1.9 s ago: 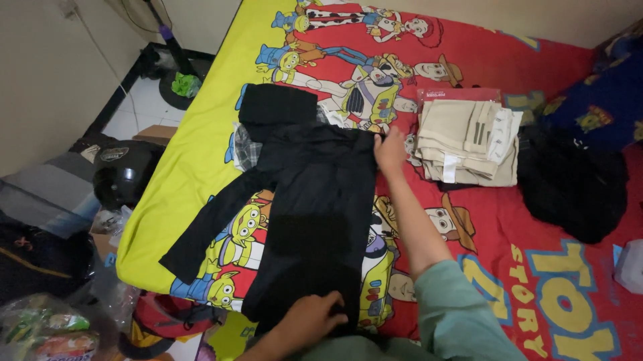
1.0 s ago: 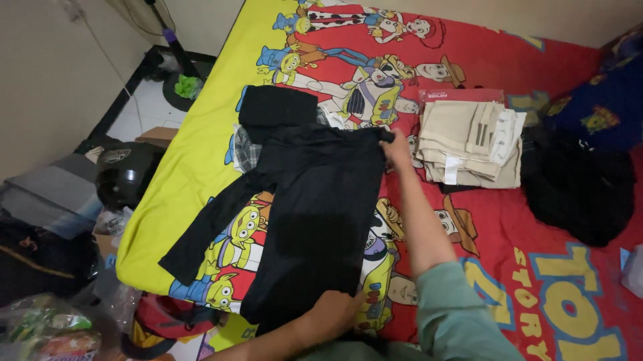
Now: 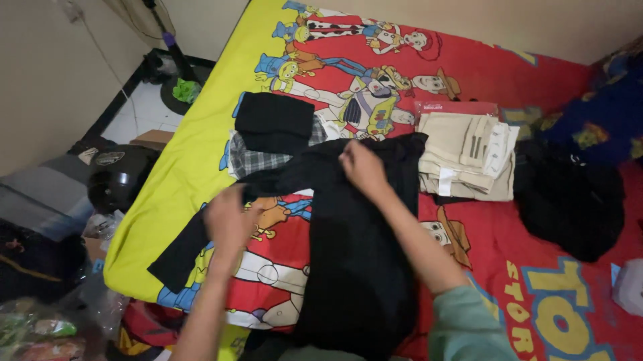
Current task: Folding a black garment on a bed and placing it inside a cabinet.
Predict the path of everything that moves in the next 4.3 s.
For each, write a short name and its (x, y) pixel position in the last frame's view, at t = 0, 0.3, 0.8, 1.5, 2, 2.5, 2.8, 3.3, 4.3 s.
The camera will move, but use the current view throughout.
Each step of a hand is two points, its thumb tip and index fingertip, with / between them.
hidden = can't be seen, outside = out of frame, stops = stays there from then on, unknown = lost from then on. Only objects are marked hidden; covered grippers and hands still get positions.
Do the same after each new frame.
black long-sleeved shirt: (354, 231) (355, 230) (363, 233) (383, 240) (389, 239) (384, 241) (386, 241) (390, 240) (385, 239)
left hand: (261, 203)/(243, 186) (186, 241)/(175, 240) (295, 246)/(297, 249) (365, 340)/(362, 323) outside (388, 164)/(381, 165) (371, 153)/(367, 154) (364, 143)/(377, 152) (372, 163)/(361, 160)
right hand: (342, 156)/(348, 152) (281, 210)/(285, 207) (288, 207)/(281, 175) (469, 102)/(463, 96) (477, 130)/(475, 116) (386, 314)/(375, 288) (384, 345)/(377, 297) outside (423, 207)/(429, 202)

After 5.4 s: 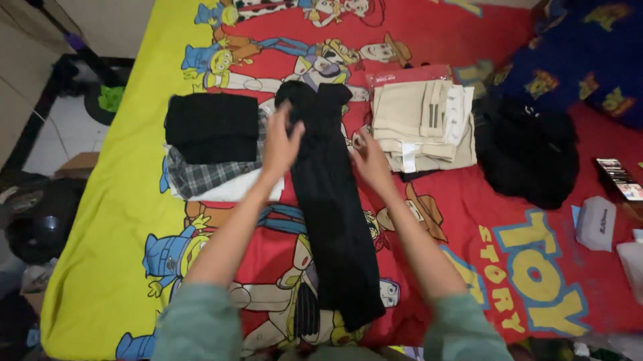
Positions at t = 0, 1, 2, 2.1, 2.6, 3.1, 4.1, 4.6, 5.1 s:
black long-sleeved shirt: (334, 204) (331, 232) (329, 214) (328, 212) (326, 210) (328, 209) stops
left hand: (302, 125)/(287, 103) (314, 346)/(318, 328) (309, 240)/(309, 255) (312, 242)/(304, 240) (308, 233)/(297, 226) (319, 212)/(314, 191) (329, 164)/(317, 145) (330, 160)/(326, 143) (322, 160)/(320, 141)
right hand: (352, 150)/(361, 130) (374, 329)/(371, 317) (365, 235)/(360, 245) (361, 237)/(354, 239) (360, 224)/(372, 230) (348, 209)/(350, 186) (329, 166)/(337, 143) (330, 165)/(337, 146) (344, 161)/(350, 139)

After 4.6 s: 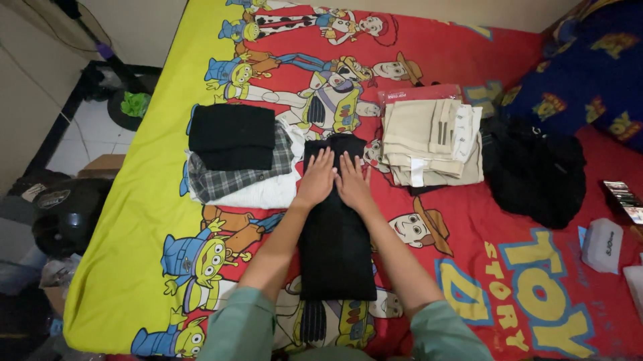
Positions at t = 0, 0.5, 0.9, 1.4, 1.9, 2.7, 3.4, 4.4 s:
black long-sleeved shirt: (337, 219) (333, 216) (331, 214) (330, 221) (330, 199) stops
left hand: (335, 170)/(331, 152) (327, 170)/(326, 151) (289, 251)/(321, 232) (295, 251)/(319, 242) (303, 200)/(308, 200) (320, 177)/(320, 157) (326, 173)/(323, 152) (296, 169)/(302, 152)
right hand: (335, 175)/(342, 155) (348, 171)/(355, 150) (374, 247)/(350, 224) (372, 262)/(345, 234) (354, 200)/(356, 193) (345, 178)/(353, 159) (332, 171)/(340, 151) (374, 165)/(361, 153)

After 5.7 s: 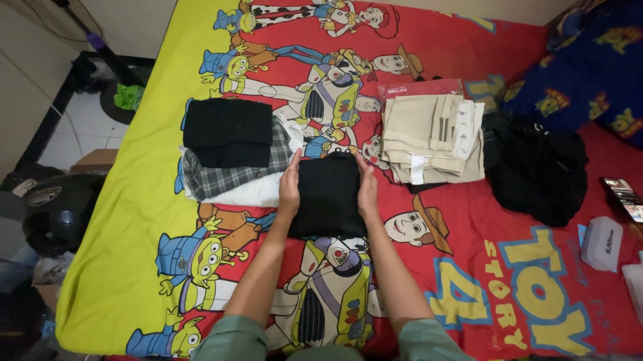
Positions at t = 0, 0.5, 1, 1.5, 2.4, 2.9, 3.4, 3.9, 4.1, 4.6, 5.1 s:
black long-sleeved shirt: (328, 196) (327, 194) (334, 179) (353, 154) (337, 184) (343, 185) (337, 189) stops
left hand: (291, 167)/(299, 150) (344, 254)/(355, 218) (340, 174)/(333, 166) (316, 138)/(348, 138) (327, 225)/(344, 237) (318, 152)/(325, 139) (300, 154)/(307, 143) (331, 167)/(320, 144) (328, 166)/(320, 146) (326, 166)/(320, 147) (322, 165)/(319, 148)
right hand: (372, 165)/(357, 154) (373, 166)/(357, 155) (403, 174)/(381, 160) (371, 182)/(349, 169) (377, 150)/(356, 151) (387, 154)/(372, 140) (386, 161)/(369, 149) (345, 171)/(360, 145) (353, 168)/(362, 146) (344, 171)/(360, 145) (348, 171)/(361, 146)

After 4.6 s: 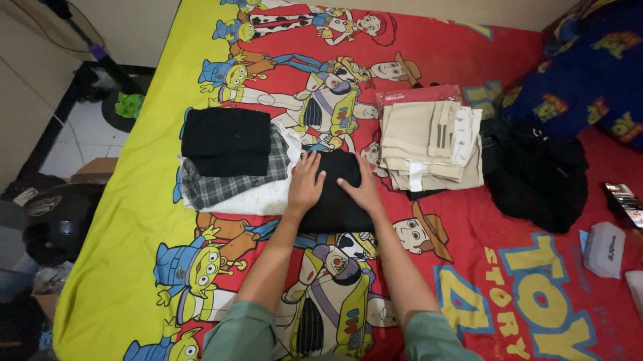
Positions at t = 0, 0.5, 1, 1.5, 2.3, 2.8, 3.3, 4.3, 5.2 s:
left hand: (324, 172)/(318, 153) (320, 171)/(317, 154) (298, 160)/(307, 149) stops
right hand: (343, 177)/(358, 151) (347, 177)/(359, 152) (381, 165)/(366, 155) (377, 165)/(365, 155) (373, 163)/(362, 154) stops

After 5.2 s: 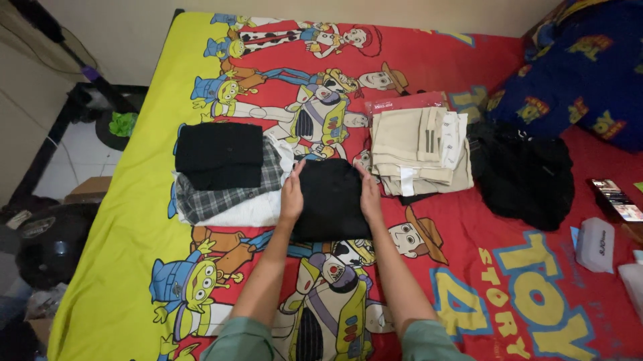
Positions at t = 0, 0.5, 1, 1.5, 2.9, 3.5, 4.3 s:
black long-sleeved shirt: (331, 200) (330, 201) (331, 200) (330, 201) (330, 200) (331, 201) (334, 247)
left hand: (293, 171)/(303, 161) (293, 173)/(303, 162) (293, 171)/(304, 161) (293, 171)/(304, 161) (292, 171)/(302, 161) (295, 172)/(303, 162) (311, 293)/(331, 263)
right hand: (368, 173)/(356, 164) (366, 173)/(355, 164) (367, 173)/(356, 165) (367, 173)/(355, 164) (366, 174)/(356, 166) (366, 174)/(356, 166) (364, 290)/(346, 263)

